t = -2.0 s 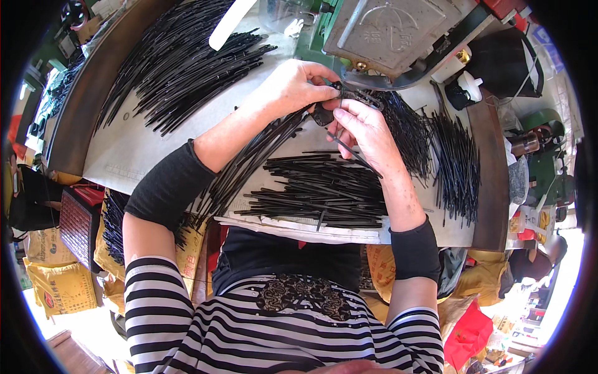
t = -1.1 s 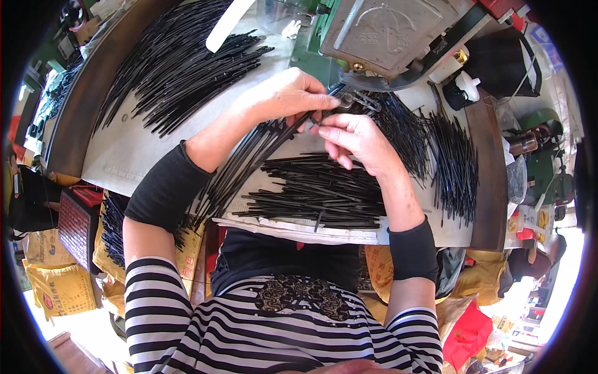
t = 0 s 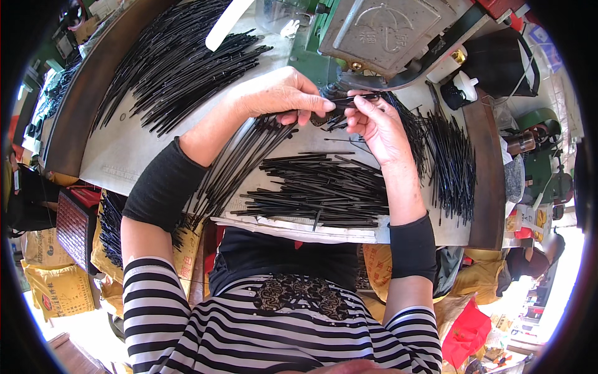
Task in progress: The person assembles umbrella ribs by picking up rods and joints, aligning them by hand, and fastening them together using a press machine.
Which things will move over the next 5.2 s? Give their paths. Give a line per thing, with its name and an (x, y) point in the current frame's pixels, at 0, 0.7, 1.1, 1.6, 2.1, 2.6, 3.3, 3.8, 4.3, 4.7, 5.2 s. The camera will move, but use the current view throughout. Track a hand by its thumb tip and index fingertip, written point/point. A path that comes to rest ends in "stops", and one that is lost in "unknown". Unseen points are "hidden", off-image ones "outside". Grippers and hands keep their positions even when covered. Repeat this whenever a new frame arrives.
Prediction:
black folding umbrella rib: (329, 104) (328, 82) (329, 83) (331, 83) (330, 83) (331, 84) (332, 82) (338, 86) stops
left hand: (333, 108)/(317, 117) (321, 81)/(316, 91) (320, 81)/(315, 92) (322, 82)/(314, 92) (323, 82)/(314, 92) (321, 81)/(315, 91) (323, 81)/(317, 91) (324, 86)/(324, 95) (327, 84)/(326, 94) stops
right hand: (362, 100)/(351, 97) (374, 91)/(365, 90) (372, 92)/(364, 89) (372, 92)/(365, 90) (371, 93)/(363, 90) (304, 210)/(301, 198) (246, 329)/(237, 334) (234, 326)/(223, 332) (250, 293)/(252, 299) (298, 239)/(294, 248) (314, 240)/(316, 239)

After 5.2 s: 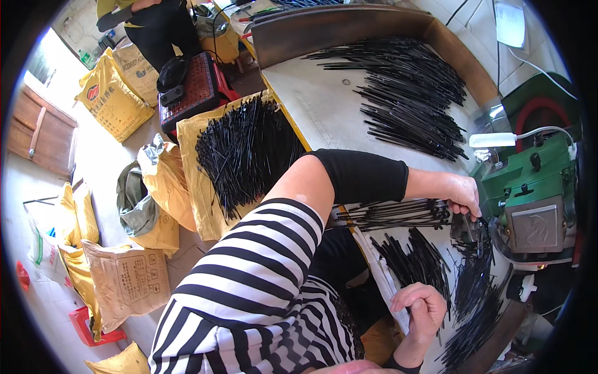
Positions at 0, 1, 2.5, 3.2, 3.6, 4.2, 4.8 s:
black folding umbrella rib: (482, 223) (463, 250) (453, 265) (452, 265) stops
left hand: (475, 217)/(471, 221) (466, 240)/(453, 242) (440, 224)/(440, 221) (442, 213)/(443, 212) (440, 221)/(440, 216) (474, 222)/(468, 221) (476, 219)/(475, 219)
right hand: (414, 302)/(407, 302) (459, 256)/(467, 251) (454, 263)/(451, 251) (452, 261)/(451, 249) (450, 261)/(449, 247) (451, 258)/(453, 241) (453, 255)/(456, 240)

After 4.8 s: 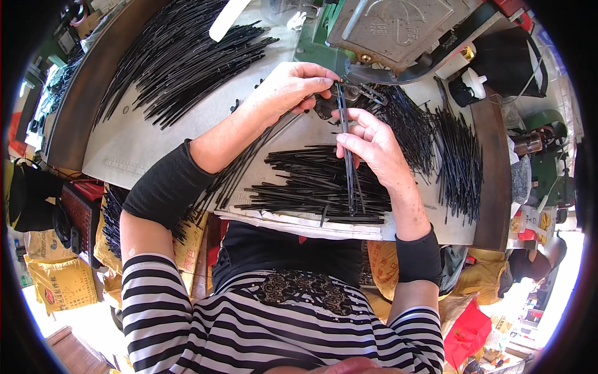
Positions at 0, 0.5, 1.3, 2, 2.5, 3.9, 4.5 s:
black folding umbrella rib: (347, 145) (347, 143) (350, 143) (353, 145) (351, 152) (346, 151) (333, 159)
thin black rod with plastic joint: (276, 134) (277, 132) (281, 131) (296, 148) (304, 147) (303, 144) (302, 159)
left hand: (331, 81)/(337, 81) (333, 80)/(338, 79) (337, 75)/(331, 85) (339, 83)/(337, 93) (340, 85)/(336, 102) (343, 80)/(333, 99) (344, 88)/(334, 99)
right hand: (342, 136)/(335, 118) (343, 130)/(335, 112) (348, 119)/(339, 108) (349, 113)/(343, 113) (343, 107)/(337, 106) (347, 99)/(337, 103) (343, 104)/(327, 106)

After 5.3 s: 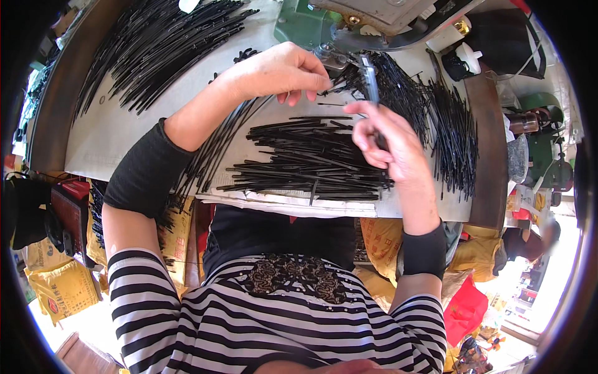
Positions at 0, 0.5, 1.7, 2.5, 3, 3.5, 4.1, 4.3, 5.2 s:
short black strut rod: hidden (336, 119) (316, 93) (301, 78) (295, 75) (287, 66) (288, 62) (283, 62) (283, 62)
thin hooked wire: hidden hidden (345, 104) (332, 77) (332, 70) (323, 64) (331, 65) stops
left hand: (330, 86)/(323, 90) (318, 117)/(313, 111) (320, 87)/(331, 91) (321, 60)/(320, 74) (320, 57)/(319, 72) (319, 48)/(318, 62) (319, 46)/(316, 62) (313, 47)/(312, 62) (313, 46)/(311, 61)
right hand: (377, 106)/(351, 113) (435, 118)/(440, 112) (365, 113)/(365, 108) (353, 87)/(341, 84) (353, 83)/(342, 80) (350, 75)/(339, 72) (472, 176)/(382, 175) (464, 317)/outside (465, 348)/outside

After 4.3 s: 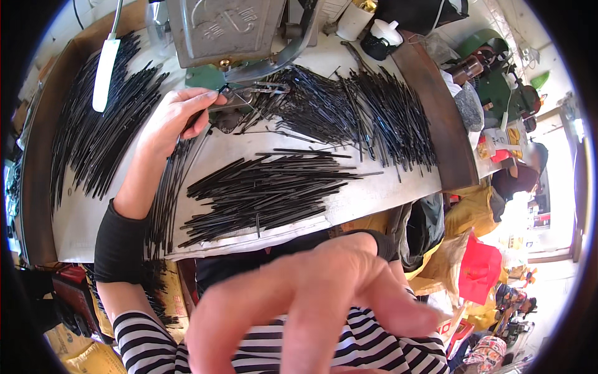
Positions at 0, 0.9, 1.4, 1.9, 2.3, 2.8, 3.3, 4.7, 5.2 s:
short black strut rod: (196, 116) (196, 116) (214, 116) (253, 124) (270, 132) (290, 137) (281, 142) hidden (268, 146)
thin hooked wire: (241, 99) (243, 101) (253, 106) (264, 111) (273, 116) hidden hidden hidden (238, 98)
black folding umbrella rib: hidden hidden hidden hidden hidden hidden (158, 111) (203, 107) (204, 108)
left hand: (215, 93)/(223, 105) (216, 92)/(223, 104) (228, 95)/(238, 105) (253, 113)/(259, 121) (258, 125)/(261, 135) (136, 119)/(133, 112) (153, 116)/(147, 113) (222, 102)/(217, 89) (221, 103)/(217, 89)
right hand: (412, 321)/outside (380, 371)/outside (275, 257)/(254, 234) (292, 108)/(270, 109) (300, 99)/(286, 99) (304, 93)/(294, 91) (263, 115)/(254, 114) unknown

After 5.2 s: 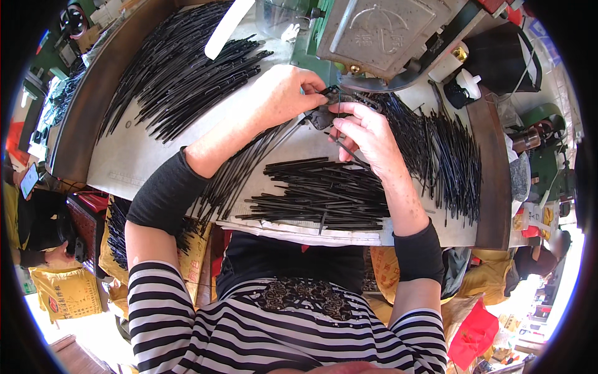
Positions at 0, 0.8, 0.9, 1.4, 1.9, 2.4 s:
short black strut rod: (352, 154) (358, 159) (358, 158) (355, 154) (356, 114) (368, 96)
black folding umbrella rib: (304, 99) (276, 127) (279, 126) (303, 128) (314, 118) (327, 85)
left hand: (322, 101)/(319, 87) (327, 100)/(319, 101) (328, 100)/(320, 108) (332, 118)/(324, 119) (326, 118)/(317, 125) (319, 80)/(309, 94)
right hand: (340, 121)/(331, 112) (341, 122)/(332, 113) (341, 122)/(332, 114) (332, 132)/(325, 133) (367, 105)/(356, 107) (381, 97)/(369, 95)

